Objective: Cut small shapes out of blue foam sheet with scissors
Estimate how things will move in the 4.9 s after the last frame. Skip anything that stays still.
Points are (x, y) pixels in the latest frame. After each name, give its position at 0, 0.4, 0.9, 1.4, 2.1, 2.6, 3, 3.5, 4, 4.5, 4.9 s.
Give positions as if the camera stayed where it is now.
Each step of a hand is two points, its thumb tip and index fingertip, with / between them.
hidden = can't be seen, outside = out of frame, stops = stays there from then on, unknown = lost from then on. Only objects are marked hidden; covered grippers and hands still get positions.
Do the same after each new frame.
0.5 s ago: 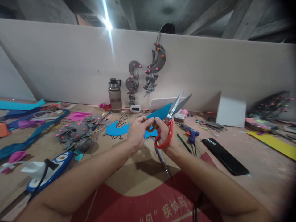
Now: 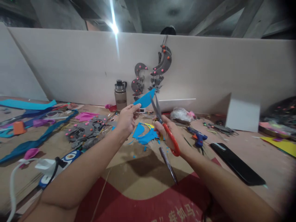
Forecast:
red and yellow handled scissors: (162, 124) (157, 128) (157, 127) (159, 126) (159, 126) (158, 126) stops
small blue foam piece: (145, 100) (144, 99) (145, 99) (151, 105) (152, 105) (151, 105) (151, 106) (150, 109) (147, 111) stops
left hand: (143, 105)/(138, 108) (141, 103)/(136, 107) (141, 103)/(137, 105) (145, 109)/(142, 109) (147, 110)/(144, 109) (146, 110)/(143, 109) (144, 110)/(142, 109) (142, 110)/(140, 109) (140, 112)/(138, 111) (141, 114)/(139, 113) (141, 114)/(140, 114)
right hand: (155, 123)/(154, 122) (150, 128)/(151, 132) (149, 129)/(152, 133) (153, 125)/(155, 132) (155, 126)/(158, 132) (153, 126)/(158, 133) stops

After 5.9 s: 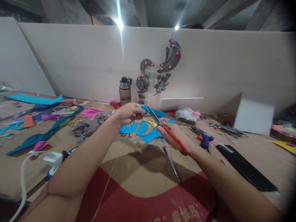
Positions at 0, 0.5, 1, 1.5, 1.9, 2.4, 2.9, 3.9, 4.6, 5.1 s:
red and yellow handled scissors: (162, 126) (163, 127) (162, 127) (164, 125) (183, 117) (184, 118) (181, 116) (168, 123) stops
small blue foam piece: (149, 110) (146, 110) (146, 110) (147, 106) (156, 110) (163, 117) (163, 116) (150, 108) stops
left hand: (146, 113)/(145, 112) (147, 113)/(144, 113) (147, 113)/(144, 113) (148, 108)/(146, 108) (160, 111)/(154, 114) (168, 119)/(162, 121) (167, 118)/(161, 119) (152, 111)/(149, 111) stops
right hand: (156, 128)/(164, 135) (155, 129)/(163, 135) (155, 129)/(163, 135) (157, 126)/(159, 130) (169, 117)/(174, 111) (170, 117)/(176, 112) (170, 115)/(173, 112) (162, 123)/(166, 130) (161, 124)/(166, 131) (160, 125)/(163, 131)

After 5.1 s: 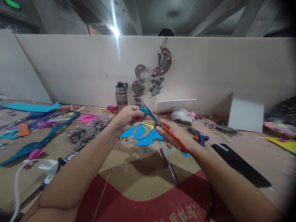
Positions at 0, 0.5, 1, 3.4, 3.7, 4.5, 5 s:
red and yellow handled scissors: (161, 126) (159, 126) (141, 157) (138, 167) stops
small blue foam piece: (144, 112) (144, 112) (149, 111) (159, 116) (148, 108) (159, 116) (163, 120)
left hand: (146, 114)/(144, 114) (147, 113)/(143, 114) (153, 114)/(148, 115) (163, 119)/(158, 122) (152, 109)/(147, 112) (162, 117)/(158, 119) (167, 123)/(162, 127)
right hand: (154, 127)/(158, 133) (154, 124)/(156, 133) (139, 161)/(143, 155) (138, 168)/(136, 159) (139, 171)/(135, 162) (167, 120)/(167, 119) (168, 120)/(169, 123)

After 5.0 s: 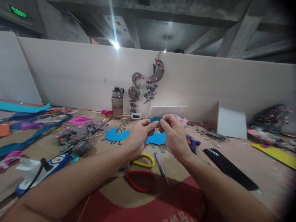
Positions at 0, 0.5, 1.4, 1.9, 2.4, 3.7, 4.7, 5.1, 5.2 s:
red and yellow handled scissors: (131, 166) (131, 166) (128, 166) (129, 163) (152, 129) stops
small blue foam piece: (156, 120) (156, 122) (143, 113) (136, 103) (136, 103) (140, 109) stops
left hand: (160, 122)/(155, 126) (157, 122)/(157, 122) (146, 111)/(143, 113) (137, 101)/(134, 102) (138, 101)/(135, 103) (143, 107)/(140, 109) stops
right hand: (160, 120)/(162, 123) (158, 121)/(160, 125) (137, 163)/(136, 157) (138, 170)/(132, 161) (147, 133)/(146, 125) (146, 130)/(149, 134) (147, 131)/(150, 135) unknown

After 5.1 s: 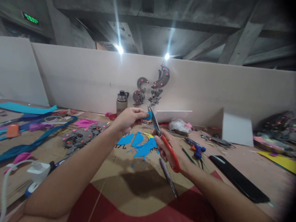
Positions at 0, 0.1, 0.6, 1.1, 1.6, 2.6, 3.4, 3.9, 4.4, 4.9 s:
red and yellow handled scissors: (161, 136) (161, 136) (160, 136) (160, 136) (160, 136) (170, 128) (175, 126) (173, 126) (168, 128) (162, 131)
small blue foam piece: (148, 115) (149, 115) (148, 115) (148, 116) (149, 116) (154, 119) (162, 127) (162, 128) (160, 131) (156, 135)
left hand: (151, 114)/(147, 116) (151, 114)/(147, 116) (151, 115)/(147, 116) (151, 115)/(147, 116) (150, 115)/(147, 117) (156, 118)/(153, 119) (164, 126)/(161, 128) (164, 128)/(161, 131) (160, 132)/(156, 134) (155, 137)/(155, 137)

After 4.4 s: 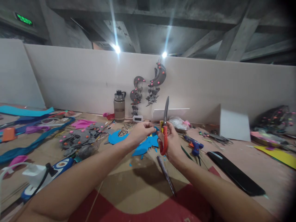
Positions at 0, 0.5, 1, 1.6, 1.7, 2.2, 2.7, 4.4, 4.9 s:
red and yellow handled scissors: (165, 126) (159, 129) (156, 132) (155, 132) (155, 132) (159, 132) (143, 153) (131, 168) (131, 168)
small blue foam piece: (157, 129) (153, 133) hidden hidden hidden (144, 121) (130, 100) (142, 109) (142, 109)
left hand: (156, 130)/(153, 132) (152, 135)/(152, 135) (148, 138)/(149, 140) (149, 138)/(148, 140) (150, 138)/(148, 139) (145, 120)/(142, 121) (131, 100)/(128, 102) (142, 107)/(140, 109) (143, 107)/(140, 110)
right hand: (156, 132)/(163, 122) (153, 137)/(156, 126) (152, 141)/(152, 128) (152, 141)/(152, 128) (151, 139)/(153, 127) (152, 133)/(155, 127) (140, 157)/(139, 151) unknown

